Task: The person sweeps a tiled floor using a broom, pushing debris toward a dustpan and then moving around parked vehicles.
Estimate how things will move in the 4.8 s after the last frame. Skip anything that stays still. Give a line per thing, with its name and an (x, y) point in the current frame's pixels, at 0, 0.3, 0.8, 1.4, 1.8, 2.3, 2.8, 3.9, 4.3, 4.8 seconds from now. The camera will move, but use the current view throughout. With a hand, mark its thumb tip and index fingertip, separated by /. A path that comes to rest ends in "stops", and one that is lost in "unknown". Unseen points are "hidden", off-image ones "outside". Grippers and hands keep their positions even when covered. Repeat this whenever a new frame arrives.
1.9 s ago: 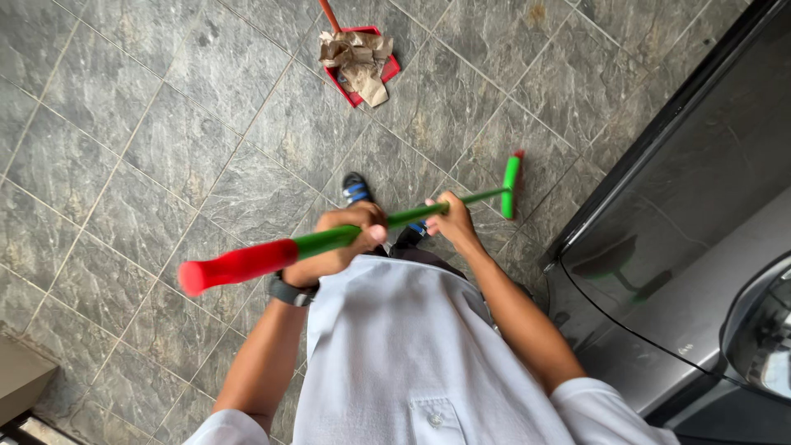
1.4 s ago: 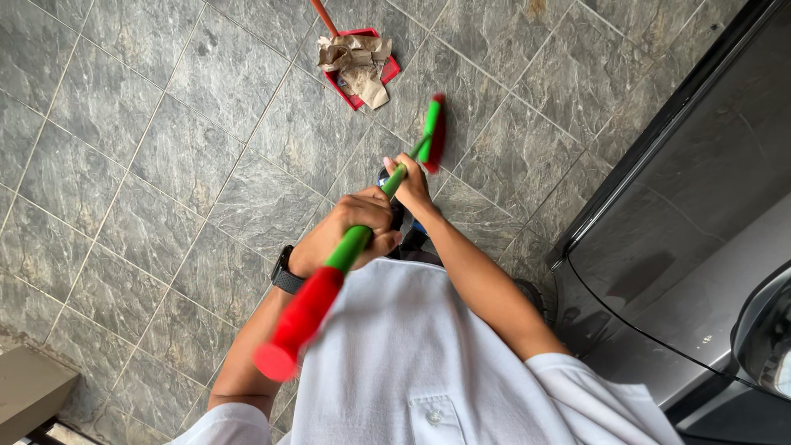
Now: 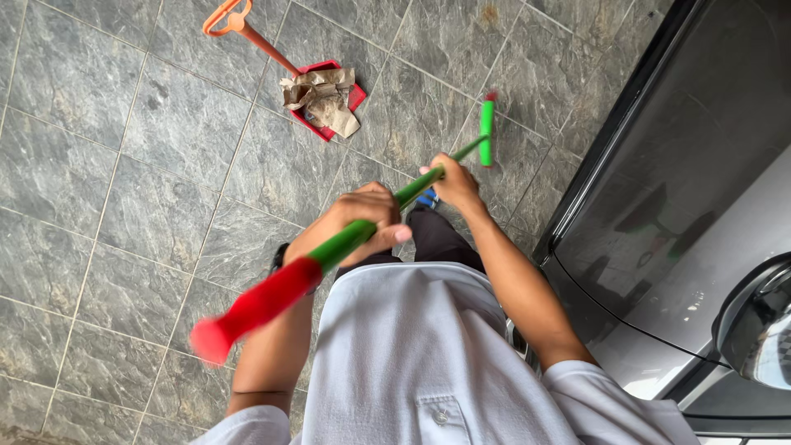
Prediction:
green broom with red grip and bristles: (418, 187) (448, 178) (439, 142) (501, 134) (484, 128) (517, 106) (459, 50) (536, 41) (606, 64) (604, 37)
left hand: (408, 240)/(377, 241) (452, 208)/(421, 208) (459, 174)/(423, 181) (542, 139)/(512, 149) (533, 143)/(503, 155) (553, 102)/(528, 112) (507, 37)/(469, 37) (613, 7)/(574, 28) (670, 47)/(640, 60) (709, 7)/(681, 25)
right hand: (418, 170)/(431, 174) (453, 165)/(467, 160) (427, 137)/(437, 138) (484, 136)/(494, 137) (468, 129)/(471, 130) (504, 111)/(513, 111) (436, 70)/(445, 78) (499, 64)/(515, 71) (568, 72)/(582, 78) (544, 57)/(557, 63)

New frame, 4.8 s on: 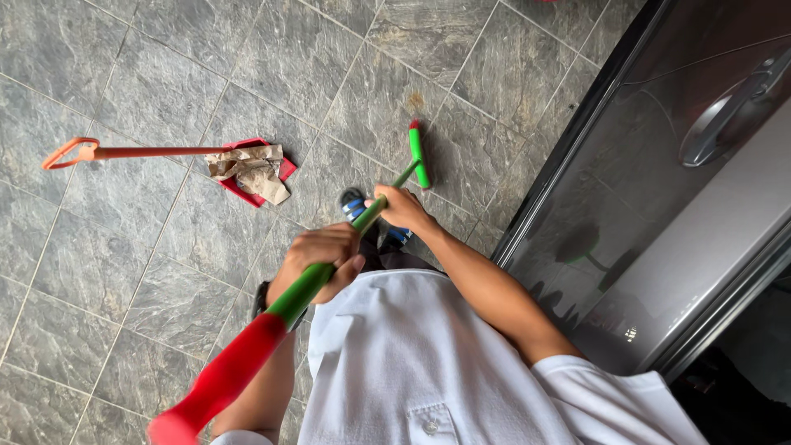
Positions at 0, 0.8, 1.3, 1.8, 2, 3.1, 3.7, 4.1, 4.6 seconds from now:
green broom with red grip and bristles: (367, 216) (374, 150) (390, 153) (423, 146) (426, 145) (415, 163) (448, 156) (370, 169) (404, 145)
left hand: (358, 252)/(328, 269) (362, 164)/(337, 171) (367, 168)/(340, 178) (439, 165)/(412, 172) (450, 167)/(416, 181) (467, 208)/(445, 218) (453, 183)/(435, 198) (394, 185)/(364, 212) (397, 169)/(389, 179)
right hand: (364, 202)/(383, 204) (374, 151)/(386, 156) (398, 154)/(412, 157) (412, 147)/(426, 142) (411, 142)/(427, 140) (397, 170)/(413, 167) (450, 152)/(455, 137) (376, 177)/(377, 172) (407, 136)/(423, 128)

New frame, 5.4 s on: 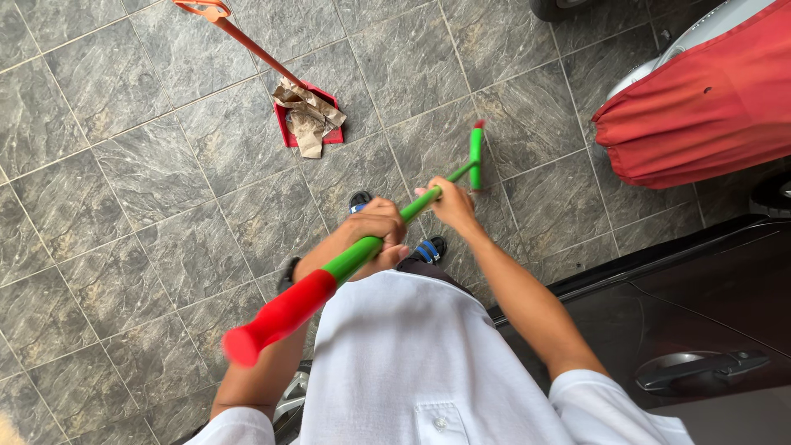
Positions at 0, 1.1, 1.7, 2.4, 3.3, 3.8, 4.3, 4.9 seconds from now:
green broom with red grip and bristles: (418, 205) (419, 209) (386, 209) (452, 221) (492, 246) (540, 246) (548, 241) (589, 227)
left hand: (406, 253)/(381, 254) (402, 241)/(385, 250) (382, 245)/(357, 250) (458, 253)/(437, 251) (514, 283)/(487, 274) (573, 290)/(542, 272) (586, 277)/(561, 267) (638, 245)/(619, 236)
right hand: (417, 191)/(432, 196) (435, 204)/(439, 194) (379, 196)/(394, 203) (440, 205)/(445, 215) (477, 229)/(484, 236) (513, 234)/(521, 244) (521, 228)/(527, 233) (564, 224)/(569, 231)

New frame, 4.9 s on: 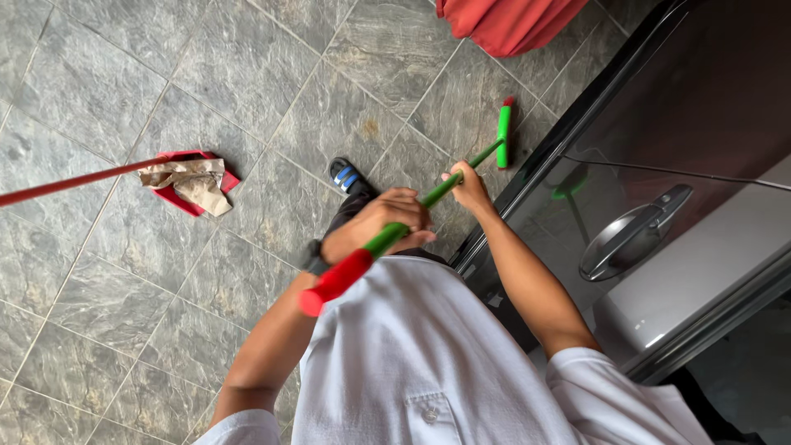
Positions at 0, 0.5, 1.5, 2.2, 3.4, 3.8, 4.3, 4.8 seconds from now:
green broom with red grip and bristles: (438, 193) (397, 128) (415, 122) (418, 149) (386, 128) (449, 140) (399, 140) (450, 153)
left hand: (435, 241)/(416, 239) (373, 153)/(355, 153) (425, 141)/(401, 139) (408, 167)/(400, 167) (396, 163)/(362, 168) (449, 172)/(437, 174) (428, 176)/(401, 186) (470, 182)/(449, 192)
right hand: (442, 175)/(453, 177) (404, 128)/(418, 140) (405, 120)/(417, 128) (415, 148)/(429, 154) (380, 126)/(391, 130) (448, 129)/(460, 124) (388, 138)/(401, 139) (444, 143)/(455, 137)

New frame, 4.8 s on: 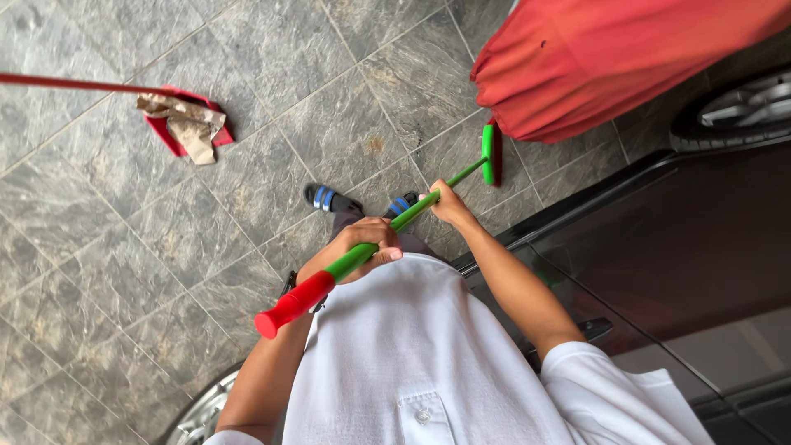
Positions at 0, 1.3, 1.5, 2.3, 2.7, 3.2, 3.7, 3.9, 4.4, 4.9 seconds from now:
green broom with red grip and bristles: (414, 211) (345, 228) (327, 226) (352, 205) (280, 237) (329, 224) (259, 246) (288, 223) (348, 191) (416, 140)
left hand: (402, 256)/(384, 256) (296, 298)/(281, 299) (295, 292)/(268, 299) (311, 258)/(301, 263) (254, 303)/(222, 316) (282, 300)/(277, 300) (203, 329)/(198, 326) (223, 316)/(220, 310) (340, 240)/(324, 247) (427, 195)/(411, 206)
right hand: (420, 194)/(433, 193) (364, 204)/(379, 202) (341, 206)/(357, 206) (375, 177)/(387, 176) (296, 208)/(313, 206) (354, 192)/(368, 188) (289, 218)/(302, 213) (322, 198)/(336, 192) (353, 175)/(364, 163) (415, 124)/(424, 113)

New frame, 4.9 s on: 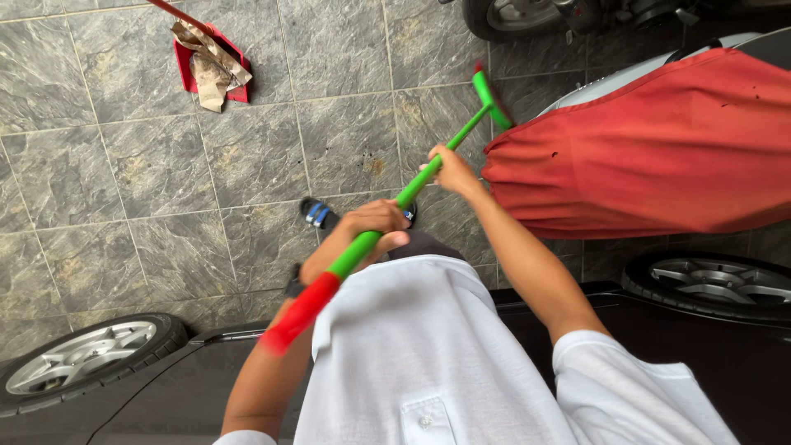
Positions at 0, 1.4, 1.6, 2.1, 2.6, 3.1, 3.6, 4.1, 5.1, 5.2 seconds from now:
green broom with red grip and bristles: (418, 184) (314, 145) (318, 125) (383, 104) (399, 64) (378, 79) (404, 64) (382, 77) (397, 87) (409, 97)
left hand: (409, 240)/(391, 243) (290, 184)/(263, 188) (285, 166)/(264, 165) (372, 115)/(356, 129) (407, 79)/(384, 97) (393, 87)/(368, 110) (409, 78)/(405, 91) (397, 97)/(380, 116) (395, 91)/(381, 110) (401, 91)/(388, 114)
right hand: (422, 168)/(433, 162) (320, 133)/(340, 124) (332, 111)/(348, 118) (382, 107)/(400, 97) (393, 65)/(408, 67) (374, 88)/(387, 86) (403, 60)/(407, 40) (382, 83)/(392, 77) (400, 94)/(410, 90) (410, 103)/(424, 95)

